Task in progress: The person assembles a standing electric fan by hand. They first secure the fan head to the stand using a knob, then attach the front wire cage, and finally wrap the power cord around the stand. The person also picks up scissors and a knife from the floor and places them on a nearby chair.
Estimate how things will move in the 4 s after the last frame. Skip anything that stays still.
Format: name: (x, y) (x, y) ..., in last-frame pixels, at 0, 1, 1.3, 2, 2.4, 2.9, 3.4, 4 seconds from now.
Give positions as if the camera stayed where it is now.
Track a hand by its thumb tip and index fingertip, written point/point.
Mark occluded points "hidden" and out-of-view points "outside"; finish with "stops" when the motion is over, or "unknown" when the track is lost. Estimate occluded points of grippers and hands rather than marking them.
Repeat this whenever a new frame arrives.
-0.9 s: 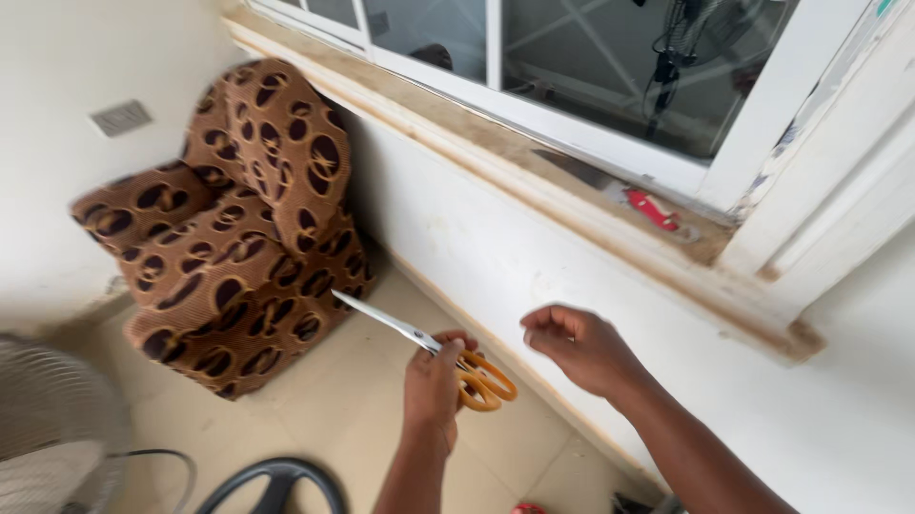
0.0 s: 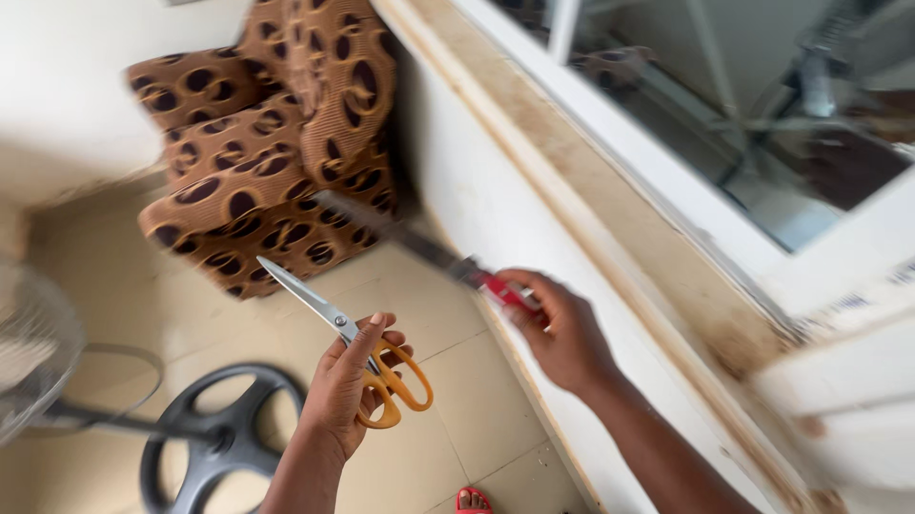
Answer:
orange-handled scissors: (355, 336) outside outside outside outside outside outside outside
red-handled knife: (450, 263) outside hidden outside outside outside outside outside
left hand: (375, 323)/(389, 326) outside outside outside outside outside outside outside
right hand: (508, 310)/(505, 279) outside outside outside outside outside outside outside

